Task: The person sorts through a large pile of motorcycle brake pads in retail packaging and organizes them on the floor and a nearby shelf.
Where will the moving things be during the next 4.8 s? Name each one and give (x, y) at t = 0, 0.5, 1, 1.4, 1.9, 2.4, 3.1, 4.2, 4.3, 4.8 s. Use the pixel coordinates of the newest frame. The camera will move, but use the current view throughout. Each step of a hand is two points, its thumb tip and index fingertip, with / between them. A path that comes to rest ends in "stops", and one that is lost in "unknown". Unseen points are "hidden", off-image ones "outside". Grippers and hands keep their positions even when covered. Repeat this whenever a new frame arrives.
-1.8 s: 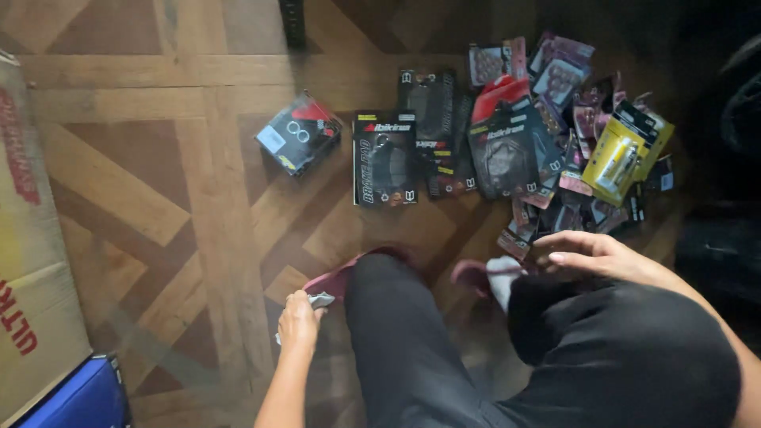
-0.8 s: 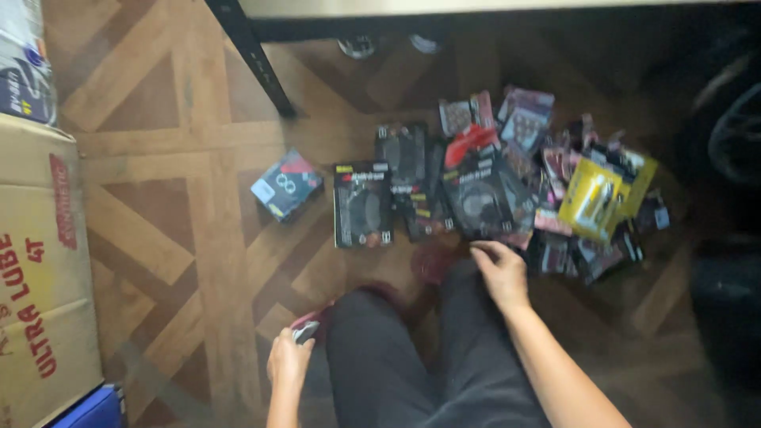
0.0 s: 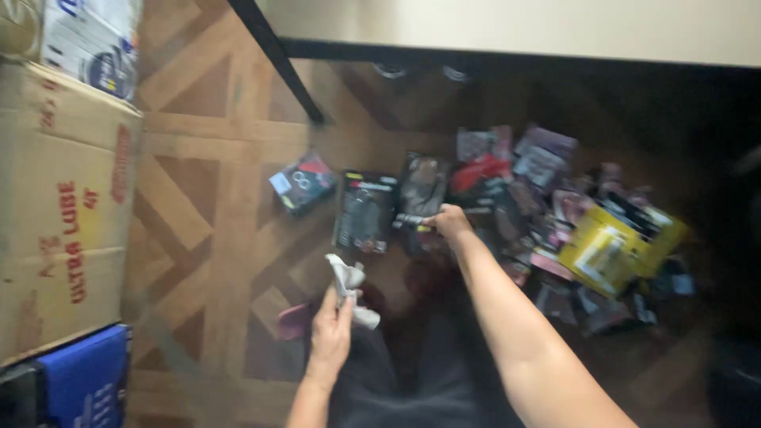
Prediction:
white wiping cloth: (350, 285) (451, 393) (463, 419) outside (379, 356) (362, 400) outside (363, 282) (359, 288) (355, 300)
black brake pad pack: (422, 193) (448, 426) (405, 419) outside outside outside outside (378, 204) (378, 206) (381, 268)
black brake pad pack: hidden (424, 190) (424, 190) (424, 190) (424, 190) (424, 190) (424, 190) (424, 190) (424, 190) (459, 233)
left hand: (350, 307)/(346, 289) (432, 409)/(436, 384) outside/(453, 408) outside/(455, 423) (357, 374)/(374, 361) outside/(472, 414) (368, 414)/(375, 408) (359, 243)/(350, 242) (353, 246)/(341, 247) (348, 305)/(347, 281)
right hand: (436, 224)/(432, 224) (470, 395)/(451, 366) (446, 416)/(434, 386) (451, 427)/(436, 389) outside/(453, 425) outside/(465, 406) (434, 374)/(452, 335) (440, 227)/(441, 229) (436, 225)/(438, 231) (476, 251)/(478, 250)

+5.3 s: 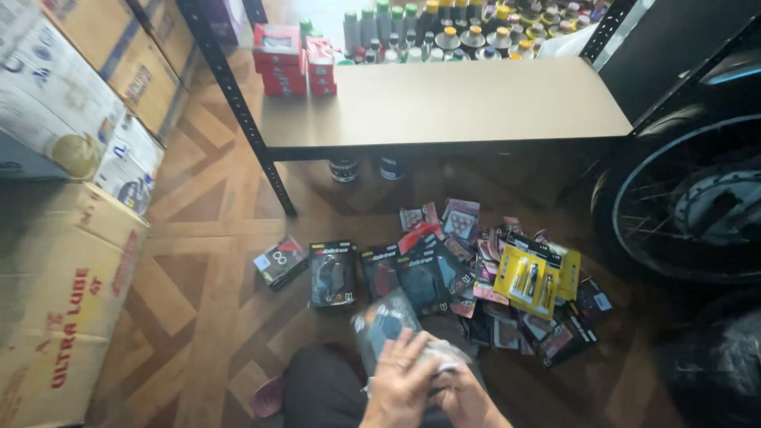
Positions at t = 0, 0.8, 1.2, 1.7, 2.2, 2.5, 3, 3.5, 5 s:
white wiping cloth: (442, 353) (394, 367) (291, 301) outside outside outside (269, 409) (292, 329) (402, 347)
black brake pad pack: (389, 333) (348, 348) (353, 366) (337, 372) (336, 369) (338, 388) (328, 422) (293, 281) (304, 269)
black brake pad pack, blue-grey pads: (422, 283) (422, 283) (422, 283) (422, 283) (422, 283) (422, 283) (422, 283) (422, 283) (367, 316)
left hand: (426, 378)/(433, 357) (379, 398)/(387, 373) (275, 324)/(276, 298) (269, 380)/(337, 349) outside/(357, 405) (298, 404)/(307, 392) (294, 412)/(300, 410) (285, 306)/(284, 304) (386, 379)/(399, 340)
right hand: (432, 371)/(423, 336) (408, 396)/(391, 371) (409, 381)/(397, 370) (382, 371)/(371, 356) (382, 360)/(369, 346) (382, 379)/(370, 366) (383, 377)/(378, 356) (407, 334)/(405, 328) (405, 342)/(396, 323)

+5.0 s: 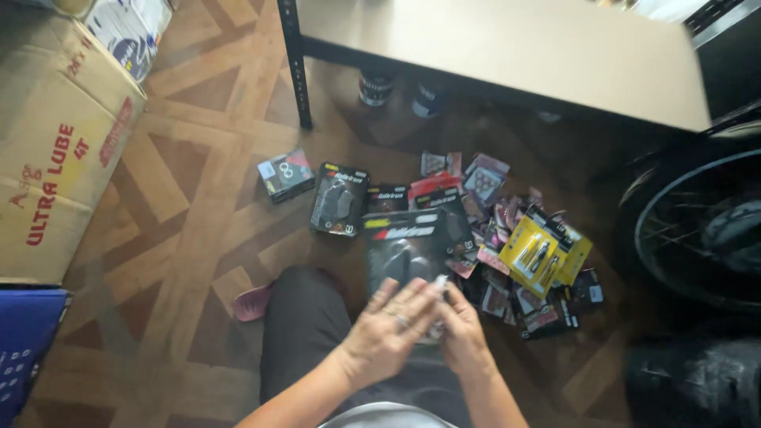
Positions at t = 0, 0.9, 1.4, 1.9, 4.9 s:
white wiping cloth: (436, 303) (396, 371) (391, 380) (351, 311) hidden
black brake pad pack, blue-grey pads: (404, 264) (433, 321) (404, 295) (374, 252) hidden
black brake pad pack, blue pads: (449, 222) (449, 222) (449, 222) (449, 222) (410, 205)
left hand: (413, 329)/(436, 296) (390, 306)/(432, 317) (404, 345)/(412, 324) (360, 279)/(362, 279) (394, 213)/(398, 190)
right hand: (434, 297)/(429, 277) (463, 327)/(456, 322) (434, 306)/(428, 304) (403, 281)/(402, 277) (434, 250)/(430, 245)

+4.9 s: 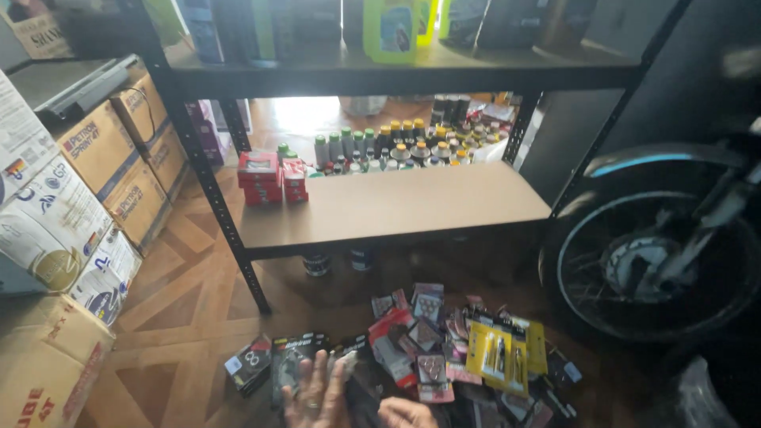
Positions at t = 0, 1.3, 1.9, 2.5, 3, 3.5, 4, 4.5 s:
white wiping cloth: hidden outside outside outside outside outside (304, 375) outside
black brake pad pack, blue pads: (351, 378) (349, 405) outside (250, 376) (251, 377) stops
black brake pad pack, red pads: (323, 382) (323, 382) (323, 382) (323, 382) (313, 376) (313, 369) (326, 370) outside
left hand: (341, 390)/(340, 367) outside outside (251, 410)/(253, 412) (245, 416)/(246, 423) outside/(264, 427) (295, 396)/(304, 374) outside
right hand: (383, 417)/(379, 413) (381, 399)/(379, 403) outside outside (322, 412)/(346, 391) (319, 404)/(343, 393) (346, 405)/(341, 405) outside

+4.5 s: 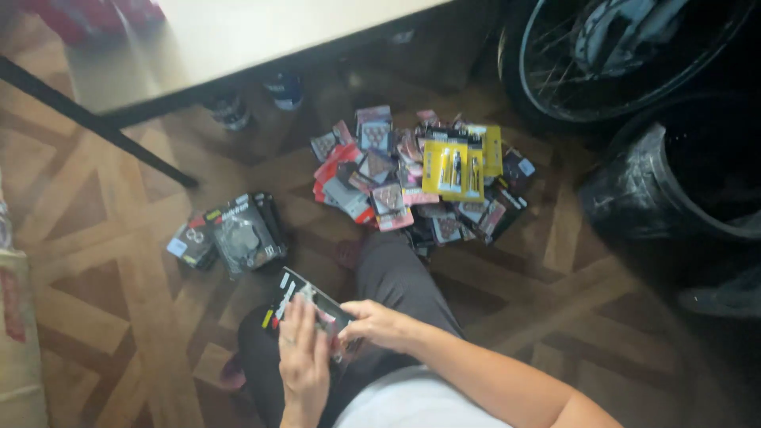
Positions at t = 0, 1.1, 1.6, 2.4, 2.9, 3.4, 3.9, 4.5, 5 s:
white wiping cloth: (304, 297) (336, 340) (328, 298) (329, 275) (322, 293) (273, 307) (183, 331) (267, 273) (289, 326)
black brake pad pack, red pads: (312, 315) (347, 276) (333, 255) (303, 225) (244, 204) stops
red and white brake pad packet: (346, 185) (346, 185) (346, 185) (340, 188) (313, 202) (262, 285) (301, 298) (323, 320) (342, 263)
left hand: (317, 331)/(306, 302) (331, 320)/(328, 307) (323, 283)/(324, 276) (320, 262)/(314, 262) (308, 287)/(320, 281) (283, 310)/(286, 290) (181, 336)/(181, 321) (310, 317)/(284, 277) (286, 354)/(294, 338)
right hand: (340, 334)/(328, 327) (359, 295)/(354, 293) (379, 286)/(374, 274) (366, 229)/(347, 208) (343, 236)/(338, 231) (300, 299)/(299, 255) (324, 282)/(314, 277) (345, 274)/(328, 287) (370, 253)/(356, 248)

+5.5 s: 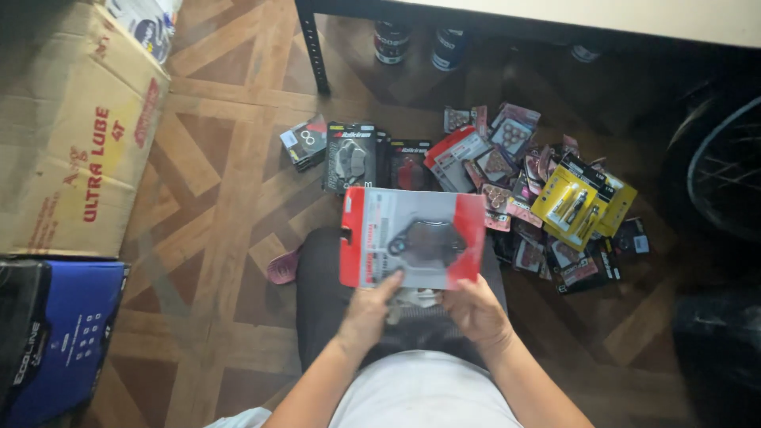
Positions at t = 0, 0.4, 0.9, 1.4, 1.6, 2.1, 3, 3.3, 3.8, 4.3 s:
white wiping cloth: (410, 300) (359, 311) (365, 266) (305, 189) hidden hidden hidden hidden hidden hidden
black brake pad pack, blue pads: (351, 158) (351, 158) (351, 158) (351, 158) (347, 167) (327, 188) (361, 177) (364, 181) (355, 189) (355, 201)
red and white brake pad packet: (413, 239) (395, 272) (403, 220) (417, 212) (417, 211) (422, 208) (435, 199) (422, 179) (417, 172) (417, 172)
left hand: (399, 275)/(408, 273) (373, 276)/(383, 270) (377, 240)/(381, 232) (327, 183)/(305, 177) (342, 186)/(314, 181) (312, 200)/(309, 197) (342, 184)/(333, 179) (343, 189)/(333, 183) (343, 197)/(330, 191) (326, 251)/(321, 245)
right hand: (460, 276)/(453, 260) (433, 272)/(421, 257) (426, 244)/(423, 232) (434, 236)/(437, 224) (435, 237)/(438, 224) (438, 232)/(441, 222) (449, 222)/(450, 213) (439, 202)/(442, 193) (445, 197)/(447, 182) (465, 211)/(474, 173)

